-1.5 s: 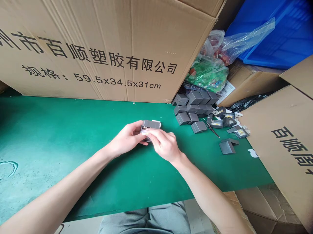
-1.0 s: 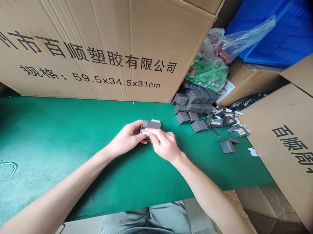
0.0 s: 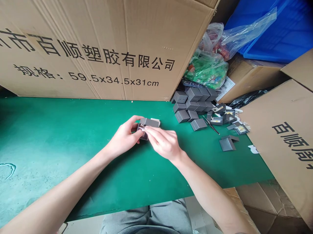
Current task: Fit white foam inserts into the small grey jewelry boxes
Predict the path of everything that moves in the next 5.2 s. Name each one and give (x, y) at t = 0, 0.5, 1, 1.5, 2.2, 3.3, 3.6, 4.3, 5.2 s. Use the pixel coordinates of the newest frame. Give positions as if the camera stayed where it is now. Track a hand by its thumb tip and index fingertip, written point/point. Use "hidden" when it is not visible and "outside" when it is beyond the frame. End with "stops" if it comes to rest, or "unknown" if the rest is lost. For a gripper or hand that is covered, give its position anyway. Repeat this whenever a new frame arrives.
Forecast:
left hand: (146, 130)/(147, 124) (139, 127)/(145, 120) (140, 130)/(148, 121) stops
right hand: (148, 134)/(142, 130) (147, 132)/(149, 113) (153, 130)/(146, 115) (154, 130)/(144, 120) (154, 128)/(147, 124) (153, 130)/(148, 119) (153, 130)/(148, 120) stops

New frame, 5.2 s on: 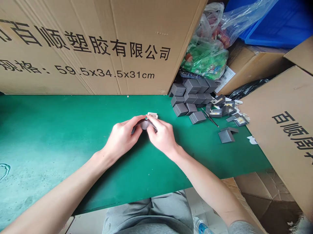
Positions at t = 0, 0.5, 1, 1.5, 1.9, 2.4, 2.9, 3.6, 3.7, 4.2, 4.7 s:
small grey hinged jewelry box: (144, 124) (143, 124) (144, 124) (144, 124) (143, 122) (140, 118) (126, 113) (131, 116) stops
thin white lining piece: (144, 125) (143, 125) (144, 125) (144, 125) (143, 123) (140, 119) (127, 112) (131, 116) stops
thick white foam insert: (153, 116) (153, 116) (153, 116) (153, 116) (153, 116) (152, 118) (152, 121) (151, 119) (152, 120) (151, 131) (152, 130)
left hand: (138, 126)/(145, 117) (138, 125)/(144, 118) (139, 124)/(144, 118) (138, 123)/(145, 118) (138, 125)/(144, 116) (133, 121)/(137, 111) (121, 114)/(122, 106) (132, 112)/(129, 108) (132, 111)/(129, 111) (128, 108)/(130, 111) (121, 105)/(130, 106)
right hand: (151, 124)/(143, 116) (150, 125)/(143, 118) (150, 124)/(143, 118) (150, 125)/(143, 119) (150, 125)/(143, 115) (148, 120)/(146, 109) (149, 123)/(146, 116) (151, 118)/(147, 116) (153, 117)/(150, 115) (148, 127)/(149, 121) (152, 136)/(153, 130)

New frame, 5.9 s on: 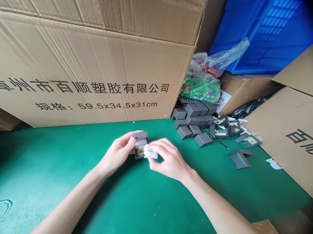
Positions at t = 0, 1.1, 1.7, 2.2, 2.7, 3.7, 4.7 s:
small grey hinged jewelry box: (141, 144) (145, 142) (149, 144) (147, 141) (144, 137) (147, 138) (151, 141)
thick white foam insert: (151, 152) (154, 148) (150, 152) (149, 149) (149, 145) (149, 145) (152, 148)
left hand: (136, 136)/(144, 132) (141, 138)/(145, 137) (146, 142)/(148, 142) (145, 141)/(151, 140) (145, 144)/(149, 134) (148, 144)/(152, 135) (152, 149)/(153, 138)
right hand: (152, 157)/(147, 151) (154, 152)/(151, 146) (150, 157)/(143, 149) (152, 153)/(144, 145) (154, 150)/(149, 143) (154, 143)/(154, 142) (154, 142)/(151, 145)

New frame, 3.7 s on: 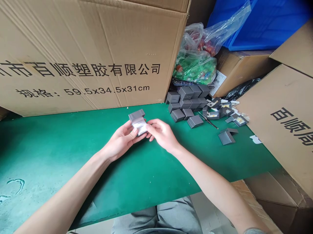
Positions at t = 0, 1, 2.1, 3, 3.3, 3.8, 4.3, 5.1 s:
flat white foam pad: hidden hidden hidden hidden hidden hidden (236, 116) (207, 114)
right hand: (145, 126)/(147, 126) (146, 125)/(144, 128) (196, 107)/(193, 104) (244, 118)/(241, 118) (236, 116)/(236, 119) (232, 117)/(233, 118) (233, 118)/(232, 119) (208, 115)/(212, 123)

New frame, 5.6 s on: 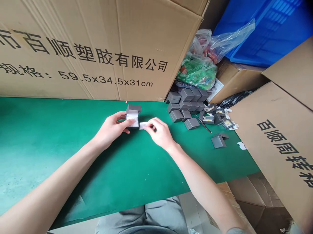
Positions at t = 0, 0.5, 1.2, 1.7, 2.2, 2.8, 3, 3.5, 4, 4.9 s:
small grey hinged jewelry box: (133, 116) (135, 118) (143, 126) (143, 126) (144, 127) (145, 127) (146, 129) (145, 128) (143, 127) (143, 125)
thick white foam insert: (133, 121) (134, 123) (142, 131) (142, 131) (143, 132) (144, 133) (145, 136) (142, 134) hidden hidden
flat white foam pad: (144, 125) (149, 119) (144, 123) (142, 123) (143, 124) (144, 124) (146, 126) (146, 127) hidden hidden
left hand: (137, 120)/(136, 116) (138, 121)/(136, 113) (146, 128)/(142, 118) (147, 128)/(142, 119) (147, 129)/(142, 120) (147, 131)/(143, 120) (148, 133)/(144, 122) (145, 133)/(145, 120) (143, 132)/(144, 120) (141, 128)/(144, 120)
right hand: (145, 126)/(148, 129) (150, 122)/(155, 119) (150, 124)/(146, 124) (149, 125)/(146, 125) (150, 123)/(147, 124) (151, 123)/(148, 125) (153, 122)/(149, 121) (147, 125)/(148, 122) (148, 126)/(146, 127) (146, 126)/(145, 128)

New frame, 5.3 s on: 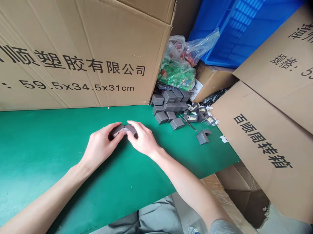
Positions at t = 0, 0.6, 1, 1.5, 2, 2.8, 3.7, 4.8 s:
small grey hinged jewelry box: (124, 130) (128, 127) (126, 127) (129, 130) (131, 131) (132, 130) (135, 130) (219, 127)
left hand: (126, 132)/(122, 125) (130, 138)/(123, 126) (129, 137)/(119, 127) (132, 142)/(122, 131) (132, 143)/(123, 134) (132, 144)/(123, 133) (134, 142)/(131, 132) (195, 118)/(193, 116)
right hand: (129, 131)/(127, 122) (134, 127)/(136, 119) (133, 125)/(136, 129) (127, 132)/(130, 129) (124, 136)/(125, 127) (128, 132)/(128, 126) (133, 130)/(139, 117) (217, 128)/(223, 119)

